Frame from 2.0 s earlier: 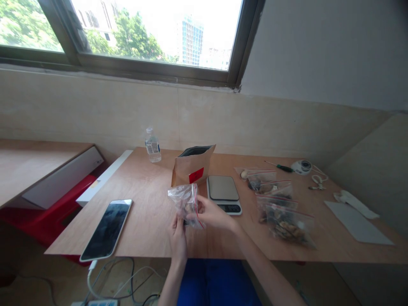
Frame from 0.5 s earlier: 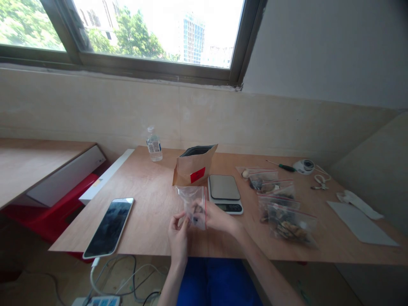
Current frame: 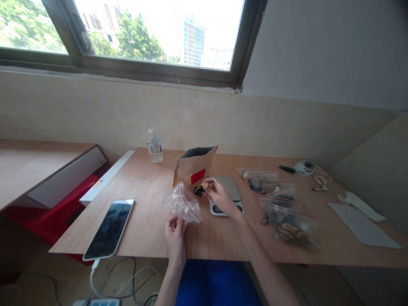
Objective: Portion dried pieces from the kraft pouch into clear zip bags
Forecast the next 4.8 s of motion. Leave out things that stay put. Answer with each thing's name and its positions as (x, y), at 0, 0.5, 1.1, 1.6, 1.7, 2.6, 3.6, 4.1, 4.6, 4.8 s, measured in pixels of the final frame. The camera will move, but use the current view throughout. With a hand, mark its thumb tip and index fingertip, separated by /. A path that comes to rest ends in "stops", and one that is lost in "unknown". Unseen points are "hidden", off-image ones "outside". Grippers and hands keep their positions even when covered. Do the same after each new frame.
clear zip bag: (184, 205) (185, 205) (186, 205) (199, 209) (198, 211) (180, 216) (174, 230) stops
clear zip bag: (294, 229) (294, 229) (294, 229) (294, 229) (294, 229) hidden (208, 220) (235, 221) (202, 212) (187, 203)
handful of dried pieces: (201, 188) (193, 147) hidden hidden hidden hidden hidden hidden hidden hidden
left hand: (182, 216)/(177, 217) (182, 215)/(179, 215) (184, 216)/(179, 216) (190, 219)/(185, 207) (190, 215)/(187, 204) (184, 209)/(180, 202) (213, 224)/(216, 233) (205, 227)/(207, 244) (189, 212)/(194, 203) (178, 204)/(187, 199)
right hand: (204, 184)/(204, 184) (197, 144)/(192, 146) (203, 155)/(201, 154) (207, 189)/(206, 193) (207, 191)/(204, 194) unknown

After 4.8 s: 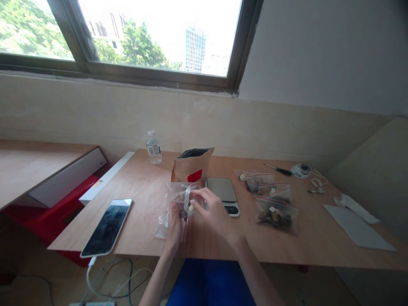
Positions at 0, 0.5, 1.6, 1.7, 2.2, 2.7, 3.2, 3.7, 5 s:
clear zip bag: (182, 200) (182, 199) (183, 200) (183, 200) (184, 197) (186, 197) (184, 196) (172, 194) (176, 198)
handful of dried pieces: hidden hidden (197, 142) (193, 151) hidden hidden hidden hidden hidden
handful of dried pieces: hidden hidden hidden hidden hidden hidden (190, 198) (199, 168) hidden
left hand: (175, 203)/(184, 199) (180, 204)/(187, 204) (173, 202)/(181, 198) (173, 202)/(181, 197) (176, 206)/(178, 195) (190, 209)/(186, 196) (186, 206)/(186, 198) (177, 206)/(180, 201) (187, 214)/(185, 201)
right hand: (194, 202)/(190, 197) (179, 205)/(181, 200) (196, 148)/(199, 140) (191, 152)/(192, 146) (197, 168)/(191, 170) (186, 206)/(186, 197) (188, 206)/(186, 196) (201, 170)/(201, 164) (191, 187)/(186, 191)

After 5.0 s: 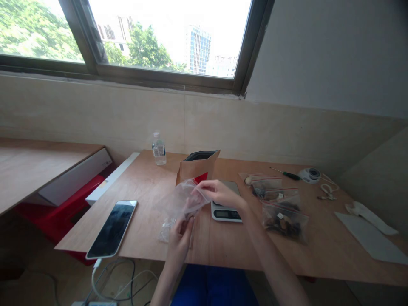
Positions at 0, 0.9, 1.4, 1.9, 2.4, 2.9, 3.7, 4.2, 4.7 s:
clear zip bag: (183, 202) (207, 202) (193, 206) (202, 209) (200, 224) (180, 224) stops
clear zip bag: (285, 223) (285, 223) (285, 223) (285, 223) (285, 223) (285, 222) (223, 215) (206, 218) (203, 225)
left hand: (193, 218)/(191, 204) (188, 215)/(185, 207) (179, 219)/(173, 212) (183, 222)/(179, 213) (189, 212)/(192, 214) (172, 207)/(170, 205) (232, 229)/(240, 237) (214, 224)/(221, 229) (218, 230)/(225, 243)
right hand: (198, 192)/(192, 195) (197, 209)/(196, 209) (205, 151)/(204, 143) (208, 188)/(206, 191) (211, 191)/(203, 197) (270, 199)/(267, 197) (238, 218)/(237, 226) (217, 229)/(215, 231) (221, 229)/(219, 235)

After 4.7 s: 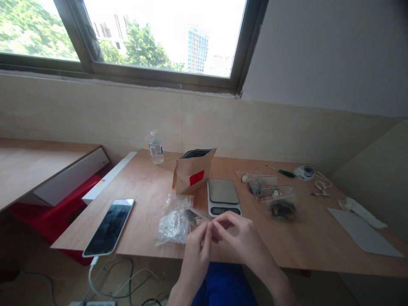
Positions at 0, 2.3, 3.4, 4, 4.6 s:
clear zip bag: (198, 220) (183, 202) (182, 204) (183, 203) (194, 191)
left hand: (213, 225)/(220, 238) (179, 205)/(184, 197) (169, 205)/(179, 199) (174, 208)/(177, 195) (192, 207)/(187, 191)
right hand: (216, 224)/(214, 230) (187, 209)/(179, 190) (201, 150)/(201, 143) (201, 160)/(195, 154) (201, 211)/(192, 196)

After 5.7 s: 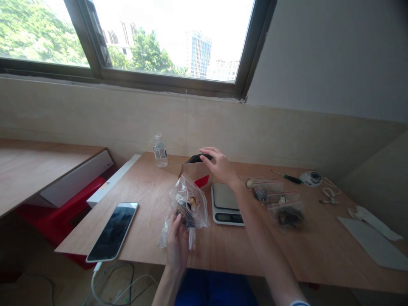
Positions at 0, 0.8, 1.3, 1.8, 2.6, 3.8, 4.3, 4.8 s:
clear zip bag: (190, 204) (193, 205) (189, 204) (192, 207) (187, 204) (183, 202) (193, 203) (194, 220)
handful of dried pieces: hidden hidden hidden (193, 220) (186, 214) (206, 154) hidden hidden
left hand: (180, 214)/(181, 203) (187, 215)/(185, 203) (188, 215)/(186, 203) (188, 214)/(188, 206) (181, 217)/(178, 206) (176, 215)/(176, 208) (186, 218)/(186, 207) (188, 210)/(187, 213)
right hand: (200, 156)/(197, 152) (198, 203)/(195, 198) (189, 213)/(188, 195) (193, 208)/(191, 206) (203, 160)/(203, 147) (204, 152)/(204, 146) (197, 183)/(195, 184) (203, 199)/(198, 201)

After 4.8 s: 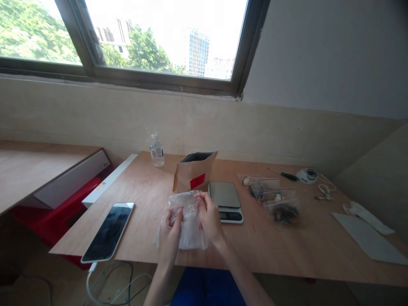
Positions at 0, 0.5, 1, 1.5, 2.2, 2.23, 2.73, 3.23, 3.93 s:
clear zip bag: (189, 219) (180, 219) (179, 221) stops
clear zip bag: (282, 212) (284, 211) (302, 222) (226, 225) (213, 231) (213, 231) (229, 221) (195, 212) (189, 209)
left hand: (183, 210)/(183, 212) (176, 208)/(165, 196) (188, 216)/(188, 204) (223, 229)/(228, 231) (213, 229)/(216, 236) (213, 230)/(216, 236) (206, 235)/(211, 244) unknown
right hand: (198, 198)/(193, 200) (270, 198)/(290, 197) (297, 216)/(314, 212) (226, 230)/(224, 220) (219, 230)/(212, 232) (219, 229)/(212, 233) (241, 199)/(236, 200) (210, 202)/(203, 198) (185, 206)/(182, 202)

